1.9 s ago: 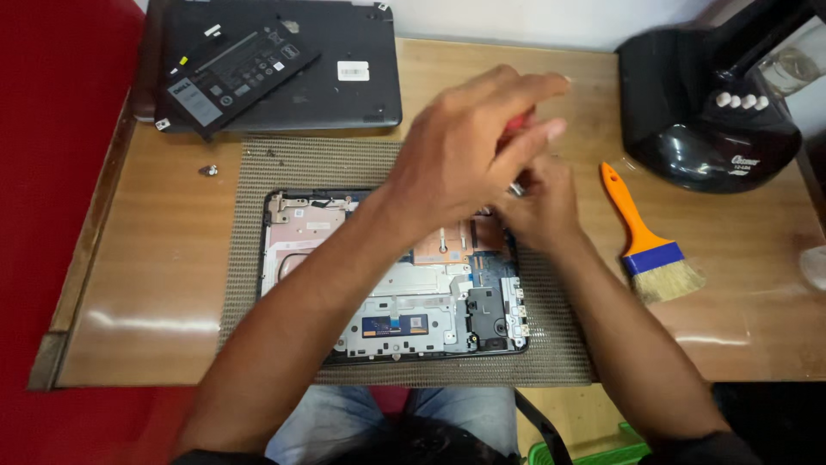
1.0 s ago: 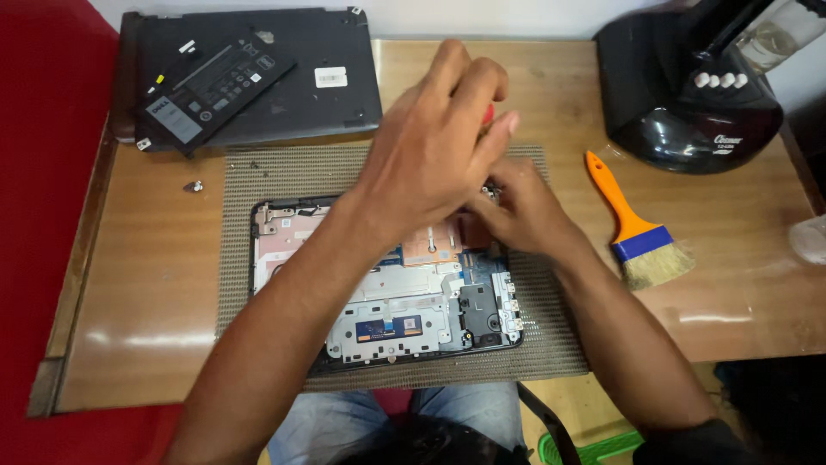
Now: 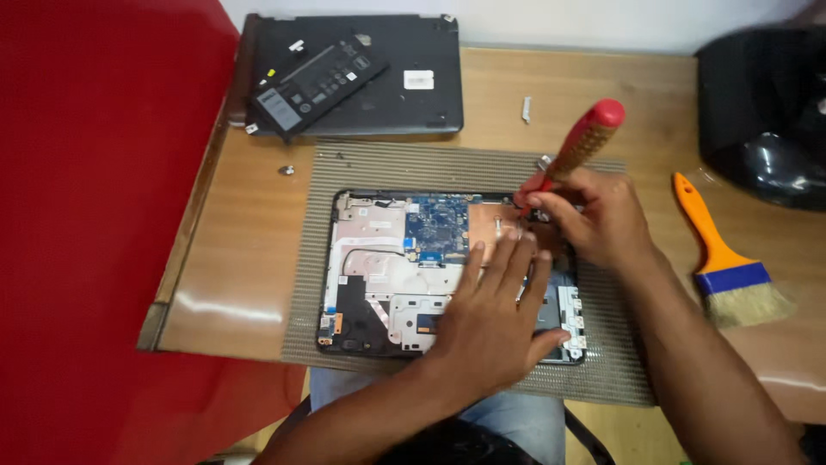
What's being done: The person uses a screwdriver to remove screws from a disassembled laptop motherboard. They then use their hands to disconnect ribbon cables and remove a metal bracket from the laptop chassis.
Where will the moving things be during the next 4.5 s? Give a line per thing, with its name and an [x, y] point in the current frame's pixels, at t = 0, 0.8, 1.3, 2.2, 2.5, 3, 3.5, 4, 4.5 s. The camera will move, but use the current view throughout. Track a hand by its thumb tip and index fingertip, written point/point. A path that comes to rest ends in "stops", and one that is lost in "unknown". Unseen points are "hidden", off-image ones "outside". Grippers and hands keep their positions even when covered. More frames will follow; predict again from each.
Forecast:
red screwdriver with brown grip: [576, 151] [577, 148] [596, 155] [578, 145] [577, 148] [587, 145] [586, 145] [688, 112] [666, 133]
left hand: [570, 336]/[544, 253] [587, 159]/[593, 123] [606, 156]/[628, 129] [586, 157]/[619, 128] [584, 152]/[624, 128] [601, 147]/[637, 119] [587, 144]/[635, 120] [451, 98]/[477, 74] [314, 143]/[322, 143]
right hand: [531, 198]/[526, 186] [541, 202]/[546, 208] [565, 202]/[577, 218] [541, 197]/[550, 200] [540, 199]/[556, 205] [562, 194]/[562, 199] [557, 192]/[565, 200] [621, 148]/[637, 143] [611, 158]/[622, 152]

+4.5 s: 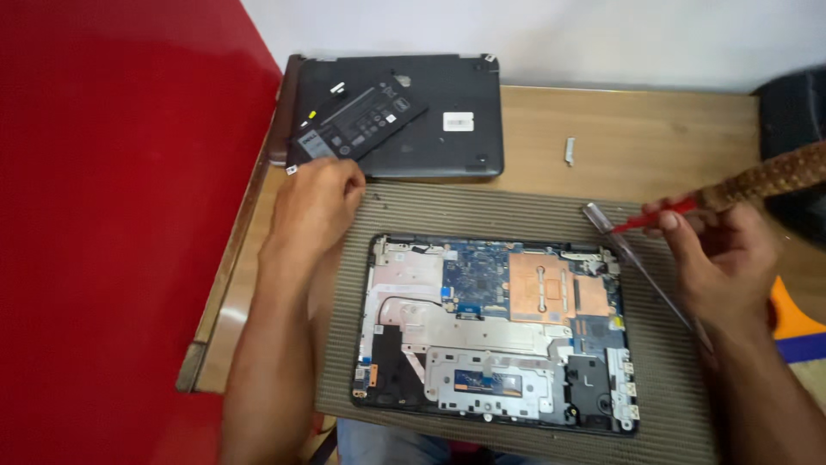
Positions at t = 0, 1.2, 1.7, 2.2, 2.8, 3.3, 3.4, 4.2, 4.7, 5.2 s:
red screwdriver with brown grip: [729, 191] [762, 194] [792, 209] [782, 261] [749, 302] [740, 328] [737, 327] [746, 291] [803, 221] [769, 246]
left hand: [352, 189]/[359, 188] [365, 191]/[364, 197] [506, 234]/[516, 220] [538, 281]/[544, 265] [550, 297]/[558, 280] [544, 294]/[549, 279] [546, 294]/[551, 279] [544, 303]/[561, 273] [495, 245]/[522, 241] [519, 311]/[541, 314]
right hand: [665, 213]/[678, 207] [681, 221]/[697, 209] [692, 235]/[700, 214] [676, 273]/[679, 252] [648, 301]/[655, 284] [621, 308]/[641, 296] [622, 308]/[638, 298] [641, 298]/[651, 285] [706, 255]/[711, 243] [687, 277]/[696, 267]

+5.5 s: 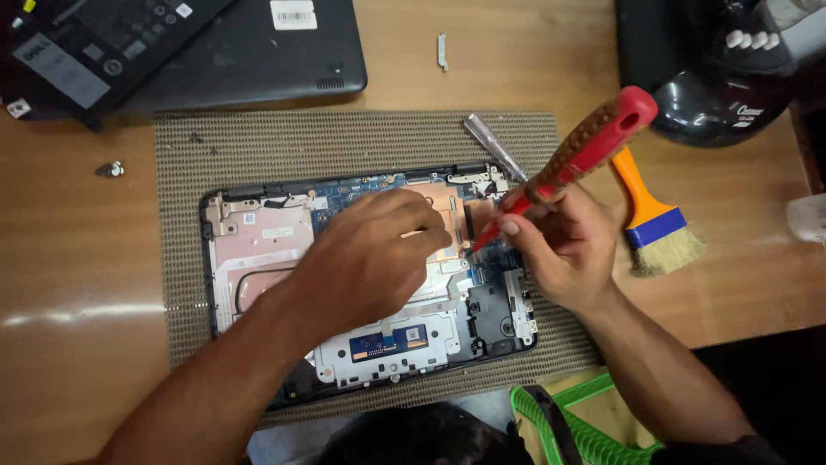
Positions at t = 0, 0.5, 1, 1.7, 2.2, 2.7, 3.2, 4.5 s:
red screwdriver with brown grip: [565, 169] [559, 166] [608, 147] [623, 127] [623, 125] [626, 123] [561, 135] [309, 17]
small silver metal bracket: [441, 52] [441, 52] [441, 52] [441, 52] [441, 52] [442, 34] [376, 40] hidden
left hand: [411, 254]/[441, 248] [410, 258]/[431, 254] [409, 258]/[433, 253] [410, 253]/[431, 247] [312, 122]/[352, 96] [436, 54]/[434, 58] [343, 55]/[351, 30] [209, 166]/[201, 164]
right hand: [507, 218]/[513, 207] [497, 215]/[507, 205] [536, 196]/[552, 191] [571, 174]/[575, 172] [572, 170]/[578, 175] [576, 166]/[580, 166] [539, 181]/[535, 178] [293, 55]/[318, 60]

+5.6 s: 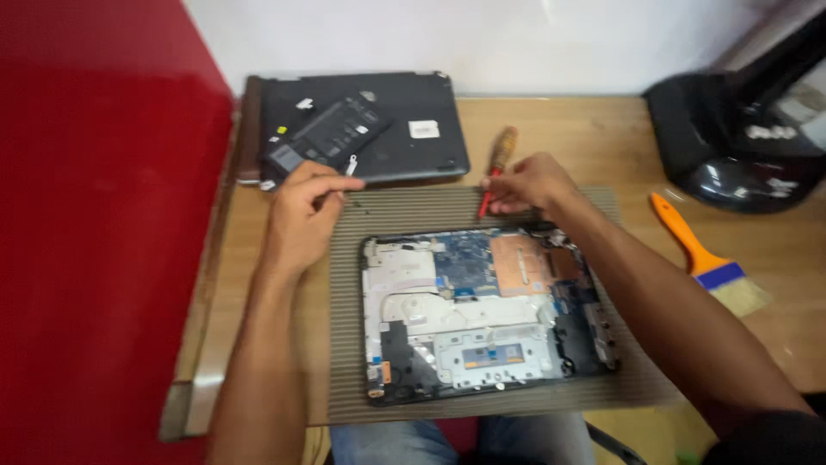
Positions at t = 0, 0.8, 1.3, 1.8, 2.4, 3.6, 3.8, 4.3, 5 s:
small silver metal bracket: [351, 165] [598, 273] [588, 277] [585, 276] [571, 281] [574, 288] stops
left hand: [340, 196]/[362, 184] [580, 277]/[592, 270] [563, 283]/[573, 279] [540, 271]/[556, 260] [532, 283]/[545, 292] [535, 289]/[548, 297] [536, 292]/[549, 299] [544, 294]/[544, 306] [542, 296]/[548, 303]
right hand: [484, 183]/[494, 192] [612, 273]/[609, 251] [616, 273]/[599, 268] [597, 277]/[589, 269] [590, 279]/[584, 276] [591, 285]/[581, 281] [591, 285]/[581, 282] [604, 276]/[596, 263] [596, 283]/[583, 269]

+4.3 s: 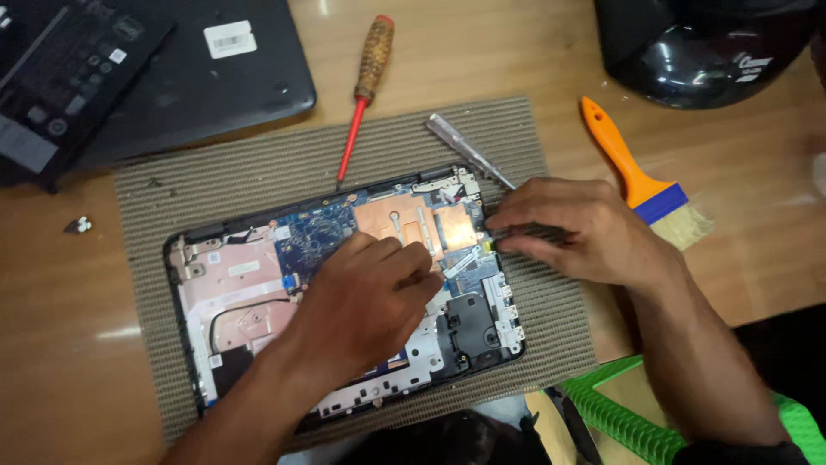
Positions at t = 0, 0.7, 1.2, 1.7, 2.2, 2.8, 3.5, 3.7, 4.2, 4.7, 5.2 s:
small silver metal bracket: [462, 264] [460, 265] [450, 272] [453, 274] [431, 274] [454, 265] [428, 292] [433, 303] [439, 316] [437, 319] [445, 255]
left hand: [423, 277]/[426, 290] [421, 281]/[427, 291] [409, 295]/[430, 288] [430, 284]/[439, 270] [425, 274]/[426, 238] [394, 265]/[403, 259] [419, 318]/[430, 313] [419, 327]/[426, 316] [416, 329]/[424, 322] [424, 337]/[420, 335] [418, 350]/[430, 333]
right hand: [495, 247]/[486, 230] [482, 263]/[467, 242] [466, 263]/[467, 258] [483, 272]/[478, 269] [433, 283]/[435, 221] [470, 248]/[463, 235] [445, 282]/[432, 277] [443, 297]/[434, 294] [449, 303]/[440, 303] [441, 304]/[439, 303] [455, 261]/[448, 254]

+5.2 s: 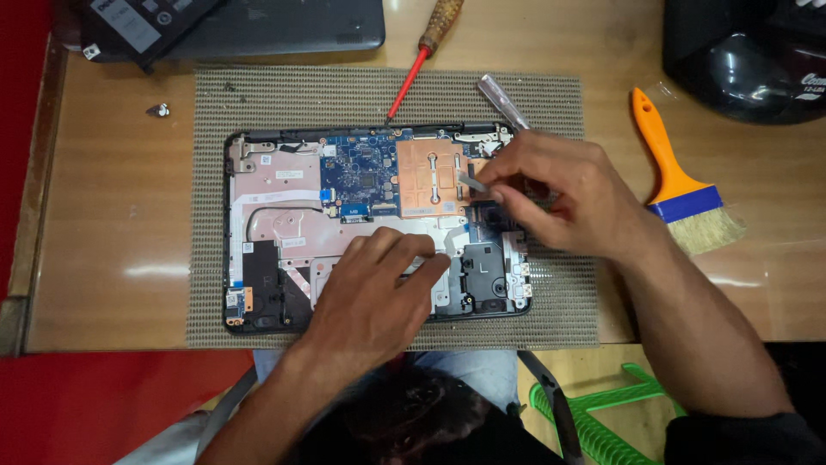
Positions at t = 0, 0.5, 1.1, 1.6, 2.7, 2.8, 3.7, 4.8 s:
small silver metal bracket: [474, 183] [445, 256] [457, 277] [457, 281] [467, 270] [470, 276] [451, 293] [445, 299]
left hand: [428, 279]/[443, 265] [434, 276]/[431, 261] [445, 304]/[450, 307] [454, 299]/[459, 315] [477, 290]/[478, 298] [469, 298]/[468, 298] [424, 298]/[430, 300] [409, 289]/[424, 297]
right hand: [483, 190]/[477, 185] [463, 251]/[467, 253] [504, 174]/[493, 160] [484, 194]/[483, 182] [464, 259]/[453, 249] [467, 268]/[457, 258] [449, 284]/[439, 262] [456, 289]/[450, 280]

